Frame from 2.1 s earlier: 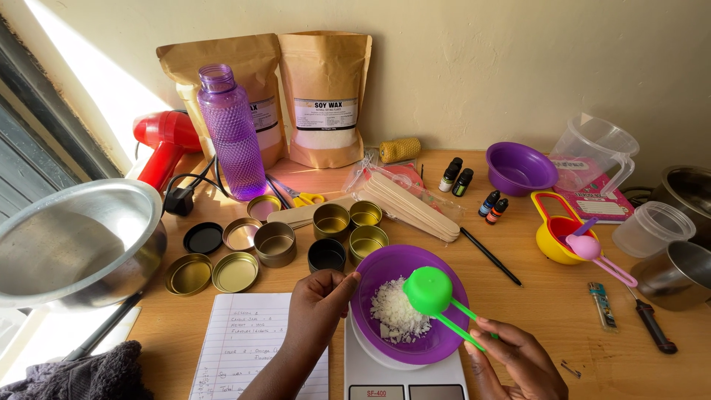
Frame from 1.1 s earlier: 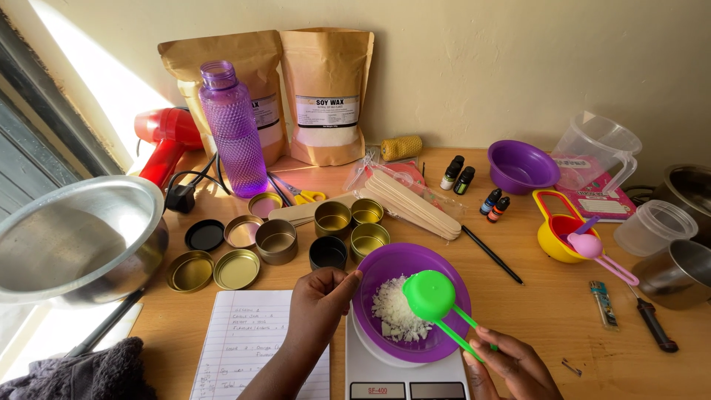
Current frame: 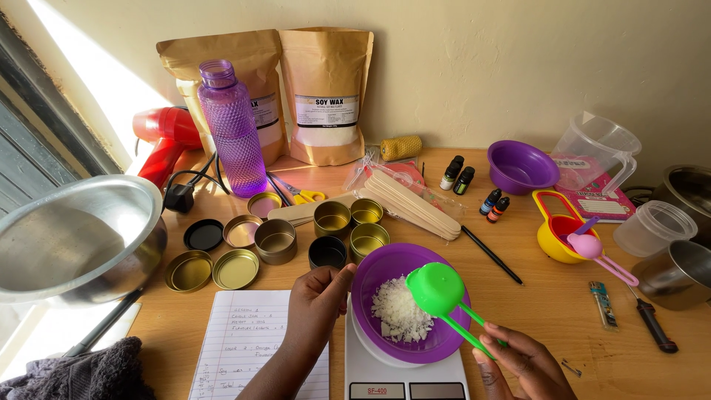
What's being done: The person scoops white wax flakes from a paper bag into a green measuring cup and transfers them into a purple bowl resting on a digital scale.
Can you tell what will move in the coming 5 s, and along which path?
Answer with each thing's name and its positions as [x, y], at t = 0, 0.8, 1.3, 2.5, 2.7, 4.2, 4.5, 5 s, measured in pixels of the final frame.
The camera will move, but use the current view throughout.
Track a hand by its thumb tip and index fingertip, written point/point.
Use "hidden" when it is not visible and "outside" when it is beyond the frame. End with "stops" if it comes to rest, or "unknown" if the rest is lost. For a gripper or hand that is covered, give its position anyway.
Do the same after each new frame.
green measuring cup: [446, 298] [442, 295] [447, 294] [489, 263] [493, 265] [486, 212] [413, 234] [356, 214]
open brown paper soy wax bag: [327, 98] [327, 98] [327, 98] [327, 98] [331, 92] [266, 199] [258, 288] [253, 312]
left hand: [352, 266]/[343, 300] [349, 264]/[348, 297] [349, 265]/[347, 297] [341, 127]/[286, 118] [331, 114]/[291, 119] [189, 203]/[206, 191] [159, 318]/[166, 309] [164, 358]/[187, 347]
right hand: [480, 355]/[485, 334] [478, 352]/[483, 329] [488, 352]/[491, 328] [542, 296]/[521, 299] [542, 297]/[518, 290] [540, 298]/[517, 289] [467, 312]/[446, 302] [372, 289]/[370, 270]

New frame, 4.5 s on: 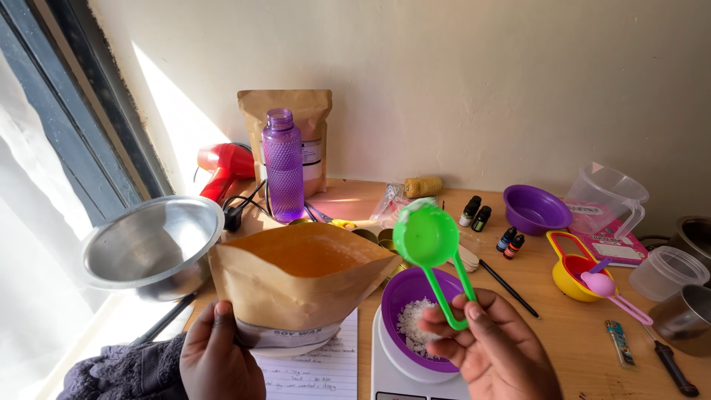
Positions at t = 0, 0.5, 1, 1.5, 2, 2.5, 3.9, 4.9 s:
green measuring cup: [431, 249] [384, 232] [362, 222] [387, 219] [404, 303] [340, 298] [339, 258] [320, 273]
open brown paper soy wax bag: [300, 289] [294, 309] [315, 313] [327, 312] [330, 315] [332, 302] [312, 274] [312, 275]
left hand: [224, 304]/[228, 299] [221, 341]/[237, 337] [252, 336]/[256, 329] [255, 320]/[261, 314] [261, 323]/[271, 321] [266, 332]/[275, 327] [262, 291]/[261, 294] [261, 295]/[260, 299]
right hand: [475, 314]/[458, 306] [395, 295]/[394, 281] [369, 280]/[362, 276] [399, 274]/[394, 270] [493, 338]/[476, 332] [360, 333]/[371, 356] [366, 281]/[381, 296] [330, 249]/[337, 260]

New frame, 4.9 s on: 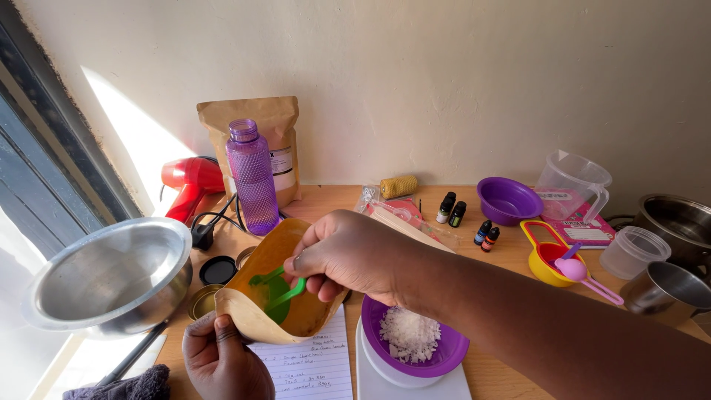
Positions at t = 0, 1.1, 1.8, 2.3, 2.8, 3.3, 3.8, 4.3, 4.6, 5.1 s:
green measuring cup: [273, 292] [290, 271] [284, 269] [282, 273] [280, 273] [279, 271] [281, 267] [283, 248] [282, 264] [276, 269]
open brown paper soy wax bag: [276, 291] [264, 282] [264, 280] [263, 280] [263, 280] [264, 279] [265, 277] [259, 279] stops
left hand: [222, 317]/[221, 322] [210, 298]/[207, 288] stops
right hand: [283, 266]/[292, 276] [352, 250]/[343, 259] [342, 253]/[330, 264] [337, 255]/[322, 267] [336, 255]/[322, 267] [335, 256]/[325, 266] [343, 259]/[335, 263] [351, 234]/[340, 242] [342, 245]/[330, 258] [338, 249]/[326, 263]

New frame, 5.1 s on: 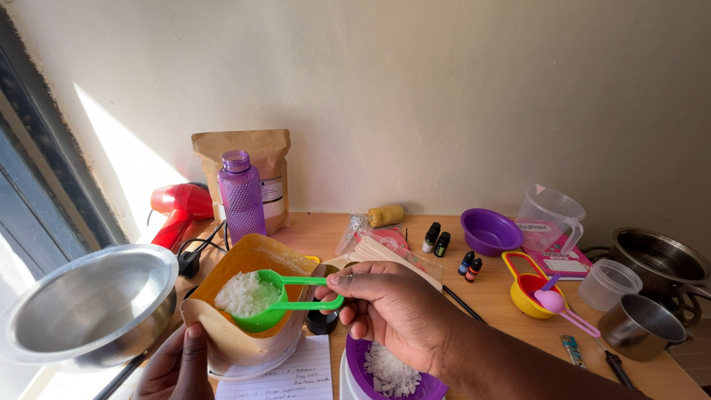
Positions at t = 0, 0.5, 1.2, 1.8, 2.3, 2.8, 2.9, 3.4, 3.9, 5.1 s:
green measuring cup: [271, 298] [271, 298] [271, 300] [285, 297] [276, 319] [267, 340] [269, 331] [296, 293] [291, 289] [445, 349]
open brown paper soy wax bag: [249, 309] [252, 308] [252, 309] [257, 307] [239, 336] [267, 334] [266, 327] [266, 308] [260, 305] [240, 306]
left hand: [198, 328]/[197, 318] [199, 328]/[195, 320] [198, 330]/[196, 320] [203, 329]/[200, 317] [210, 335]/[221, 327] [225, 342]/[231, 322] [223, 343]/[226, 324] [216, 337]/[211, 327] [211, 345]/[208, 330] [198, 348]/[204, 335]
right hand: [333, 278]/[321, 291] [333, 279]/[321, 292] [333, 280]/[321, 294] [333, 271]/[322, 289] [268, 314]/[261, 305] [278, 320]/[279, 316] [273, 303]/[276, 314] [355, 273]/[340, 282] [354, 279]/[344, 284] [508, 380]/[493, 371]

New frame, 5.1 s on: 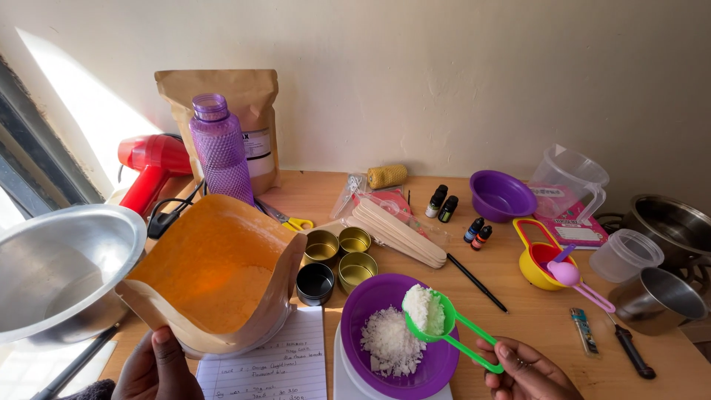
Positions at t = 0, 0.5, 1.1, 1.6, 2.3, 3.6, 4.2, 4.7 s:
green measuring cup: [440, 319] [437, 326] [434, 319] [433, 316] [432, 316] [428, 306] stops
open brown paper soy wax bag: [213, 279] [209, 277] [211, 277] [209, 274] [201, 272] stops
right hand: [504, 352]/[488, 342] [490, 354]/[475, 345] [480, 347]/[472, 338] [479, 349]/[468, 336] [479, 353]/[468, 338] [476, 350]/[472, 334] [475, 351]/[467, 331] [474, 349]/[466, 329]

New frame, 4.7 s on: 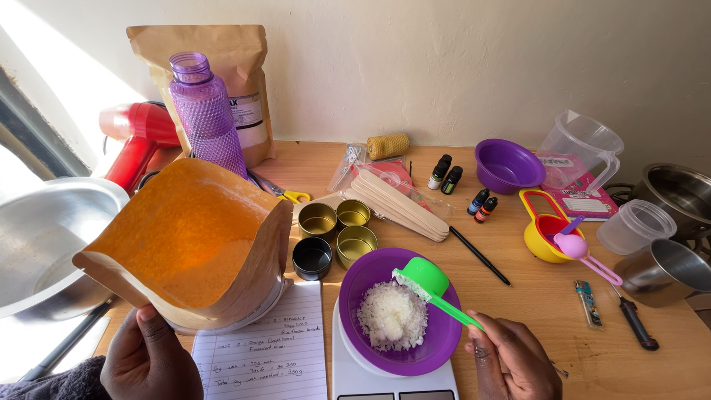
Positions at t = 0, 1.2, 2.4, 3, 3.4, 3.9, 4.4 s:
green measuring cup: [429, 287] [419, 293] [421, 294] [418, 296] [411, 301] [419, 297] [421, 297]
right hand: [480, 330]/[471, 310] [457, 336]/[457, 317] [453, 342]/[458, 324] [448, 350]/[451, 329] [442, 351]/[443, 333] [449, 349]/[452, 332] [451, 351]/[452, 332]

